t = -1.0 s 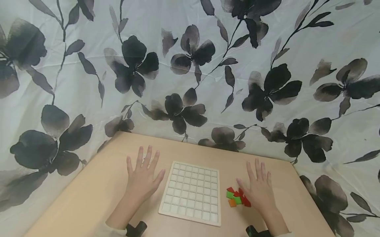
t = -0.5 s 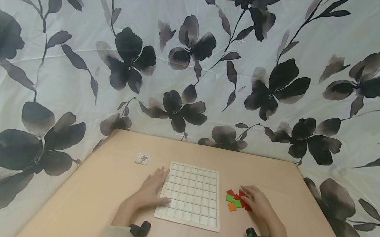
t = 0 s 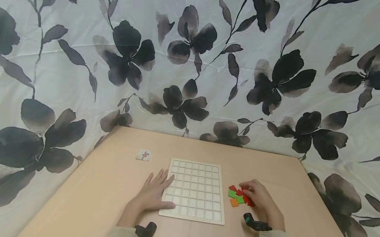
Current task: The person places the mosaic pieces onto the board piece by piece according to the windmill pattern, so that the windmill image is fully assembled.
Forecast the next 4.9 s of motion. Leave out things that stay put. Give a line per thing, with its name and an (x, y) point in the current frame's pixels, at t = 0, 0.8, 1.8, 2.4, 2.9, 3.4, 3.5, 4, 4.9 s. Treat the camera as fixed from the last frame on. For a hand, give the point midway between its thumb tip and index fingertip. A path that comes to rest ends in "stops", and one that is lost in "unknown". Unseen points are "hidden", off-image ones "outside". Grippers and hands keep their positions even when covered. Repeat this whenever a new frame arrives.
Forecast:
red quarter-circle piece: (243, 188) (243, 184) (218, 172) (202, 175) (199, 175) stops
right hand: (242, 190) (239, 185) (214, 174) (197, 175) stops

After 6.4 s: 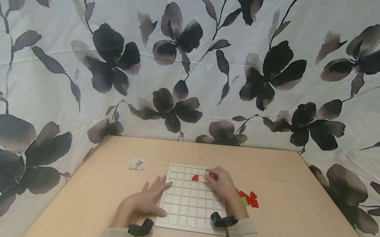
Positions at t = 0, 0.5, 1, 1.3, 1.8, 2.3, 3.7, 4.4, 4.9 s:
red quarter-circle piece: (253, 196) (253, 196) (251, 189) (251, 188) (245, 183) (245, 181) (196, 181) (194, 183) (194, 183)
right hand: (205, 175) (252, 193) (250, 191) (249, 189) (245, 185) (242, 184) (196, 184) (193, 185) (194, 186)

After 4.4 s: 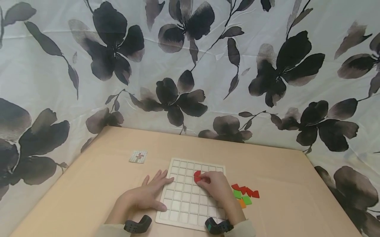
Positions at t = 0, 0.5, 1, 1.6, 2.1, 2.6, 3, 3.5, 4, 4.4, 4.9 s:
red quarter-circle piece: (256, 194) (256, 194) (256, 194) (256, 194) (256, 194) (256, 194) (256, 194) (256, 194) (255, 192) (256, 186) (228, 174)
right hand: (196, 182) (197, 183) (196, 182) (197, 178) (197, 178) (198, 178) (201, 177) (255, 186) (254, 194) (255, 188) (226, 176)

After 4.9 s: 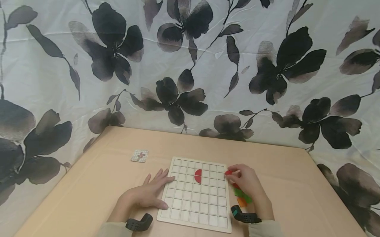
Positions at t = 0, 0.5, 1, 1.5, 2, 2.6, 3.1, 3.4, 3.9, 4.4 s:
red quarter-circle piece: (229, 172) (205, 180) stops
red quarter-circle piece: (250, 189) (250, 189) (250, 189) (250, 189) (250, 189) (250, 188) (250, 188) (248, 182) (245, 178) (244, 177)
right hand: (226, 174) (203, 180) (203, 181) (204, 182) (204, 183) (221, 177) (249, 189) (247, 183) (245, 181) (242, 180)

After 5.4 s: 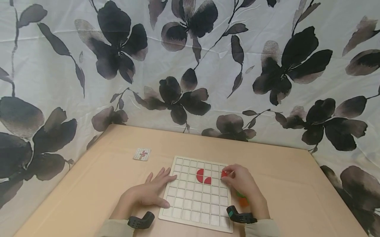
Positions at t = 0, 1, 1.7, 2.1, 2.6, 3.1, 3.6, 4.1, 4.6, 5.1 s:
white grid mosaic board: (198, 192) (198, 192) (198, 192) (198, 192) (198, 192) (198, 192) (197, 192) (191, 200) (186, 216) (166, 210)
red quarter-circle piece: (224, 174) (215, 181) (215, 181) (215, 184) stops
right hand: (222, 177) (212, 182) (213, 182) (245, 183) (247, 191) (247, 190) (250, 185) (253, 185) (250, 183) (216, 165)

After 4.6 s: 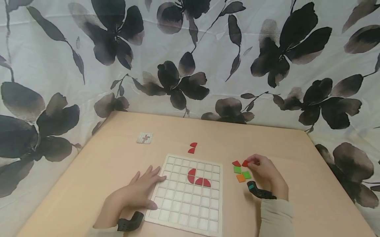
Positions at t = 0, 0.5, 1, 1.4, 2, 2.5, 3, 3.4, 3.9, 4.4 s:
white grid mosaic board: (186, 194) (168, 189) (166, 193) (174, 184) (197, 170) stops
red quarter-circle piece: (245, 164) (246, 168) (247, 174) stops
red quarter-circle piece: (236, 163) (236, 163) (236, 163) (236, 163) (248, 165) (247, 160) (223, 155) (203, 160) (194, 164) (195, 163)
red quarter-circle piece: (192, 151) (192, 151) (193, 154) (233, 160) hidden hidden (252, 171) stops
left hand: (159, 193) (142, 191) (141, 192) (151, 186) (176, 168) (176, 168) stops
right hand: (247, 165) (214, 148) (191, 155) (230, 162) (243, 168) (242, 161) (221, 156) (201, 162) (191, 165) (193, 164)

